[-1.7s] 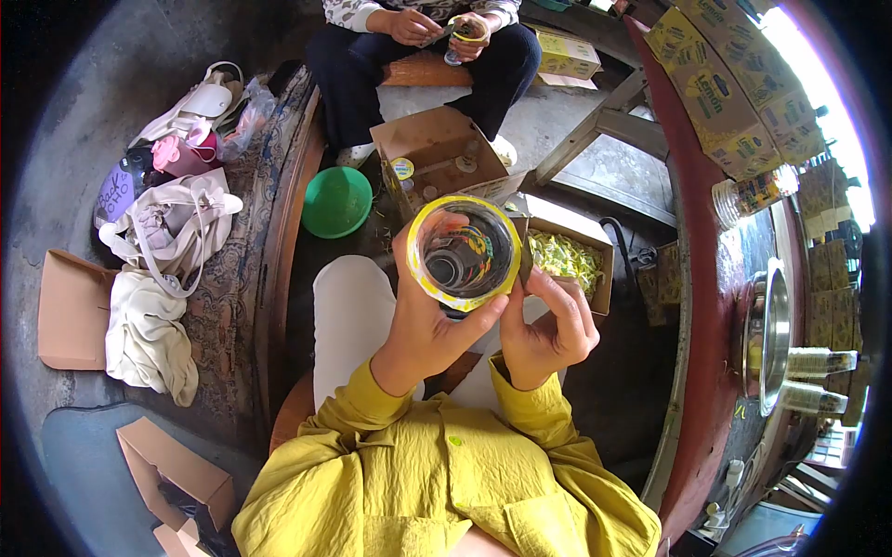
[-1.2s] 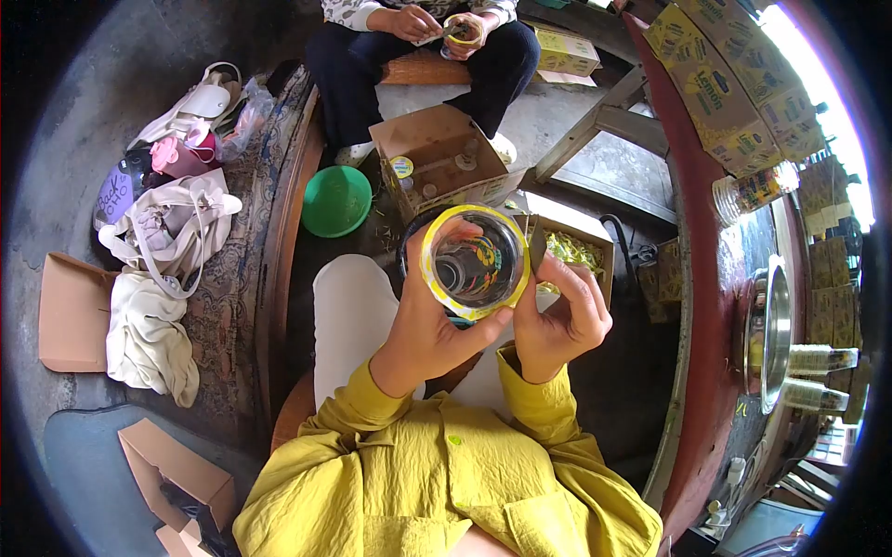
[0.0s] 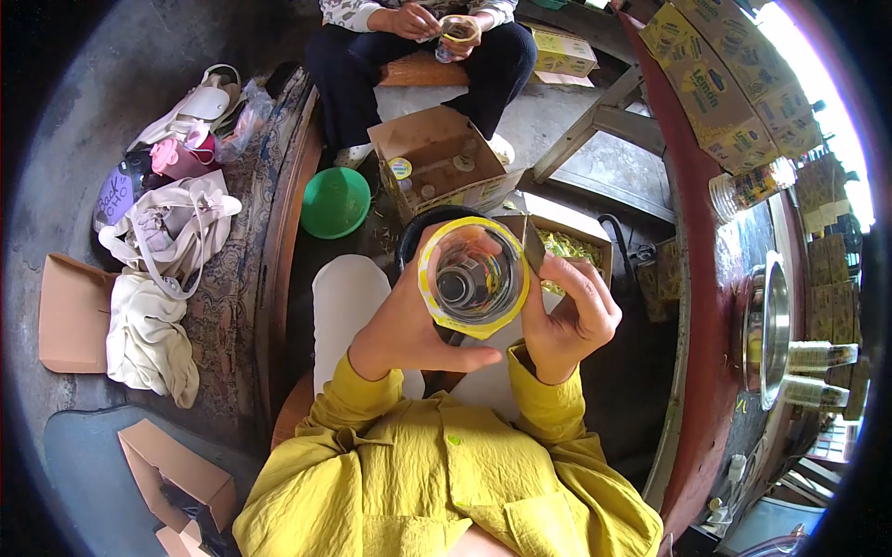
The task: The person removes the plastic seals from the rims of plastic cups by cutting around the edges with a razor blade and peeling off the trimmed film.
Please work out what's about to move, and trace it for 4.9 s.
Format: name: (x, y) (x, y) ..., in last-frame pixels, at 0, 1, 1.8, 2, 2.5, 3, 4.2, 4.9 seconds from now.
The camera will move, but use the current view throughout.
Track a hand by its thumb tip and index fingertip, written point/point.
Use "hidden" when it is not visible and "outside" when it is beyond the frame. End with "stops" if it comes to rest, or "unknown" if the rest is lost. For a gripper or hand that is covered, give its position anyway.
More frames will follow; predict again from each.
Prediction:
clear plastic cup with yellow rim: (472, 276) (473, 297) (475, 254) (476, 261) (476, 261) (477, 264) (481, 283) (477, 275)
dark metal razor blade: (534, 248) (526, 258) (549, 251) (541, 253) (543, 258) (547, 260) (549, 260) (547, 268)
left hand: (492, 341)/(483, 233) (495, 350)/(500, 267) (495, 308)/(483, 216) (501, 307)/(482, 218) (505, 307)/(482, 221) (509, 312)/(485, 225) (508, 332)/(501, 250) (510, 328)/(485, 234)
right hand: (531, 263)/(544, 250) (528, 274)/(538, 259) (534, 267)/(555, 258) (527, 268)/(545, 259) (526, 274)/(548, 267) (526, 275)/(546, 268) (538, 280)/(554, 267) (534, 286)/(552, 277)

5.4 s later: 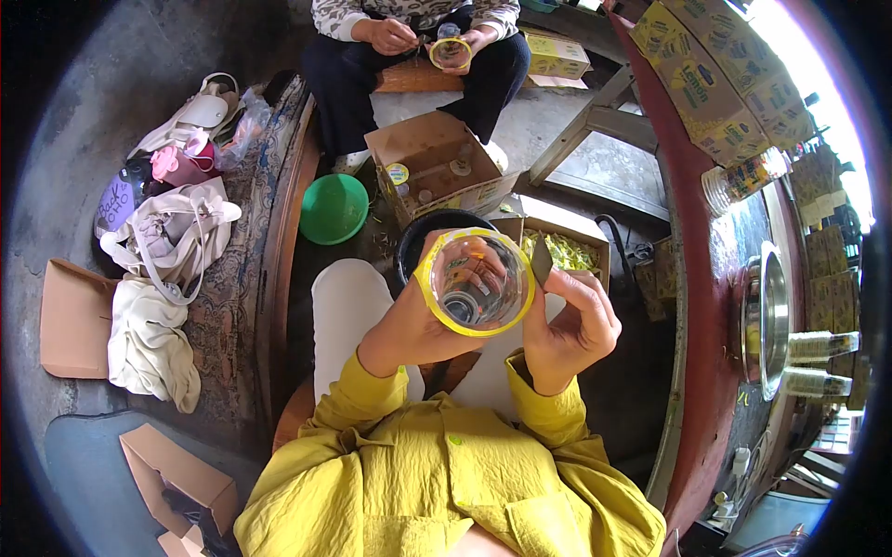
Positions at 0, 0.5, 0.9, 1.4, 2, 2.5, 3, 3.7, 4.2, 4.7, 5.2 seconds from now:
clear plastic cup with yellow rim: (475, 283) (478, 290) (483, 297) (479, 268) (479, 283) (475, 283) (483, 292) (481, 281) (484, 263) (470, 256) (468, 246)
dark metal razor blade: (541, 260) (542, 262) (542, 264) (544, 265) (541, 268) (540, 272) (543, 265) (536, 250) (537, 234) (538, 243) (537, 263)
left hand: (502, 328)/(488, 243) (502, 338)/(497, 255) (501, 350)/(503, 265) (509, 317)/(479, 227) (503, 321)/(493, 253) (498, 325)/(489, 250) (502, 336)/(501, 257) (507, 329)/(492, 243) (504, 309)/(471, 227) (507, 297)/(453, 214) (497, 305)/(433, 204)
right hand: (531, 278)/(546, 268) (533, 282)/(549, 266) (534, 283)/(550, 268) (529, 282)/(547, 274) (532, 280)/(547, 275) (531, 285)/(546, 278) (538, 279)/(550, 271) (536, 268)/(547, 253) (532, 259)/(545, 245) (530, 265)/(545, 252) (523, 275)/(541, 270)

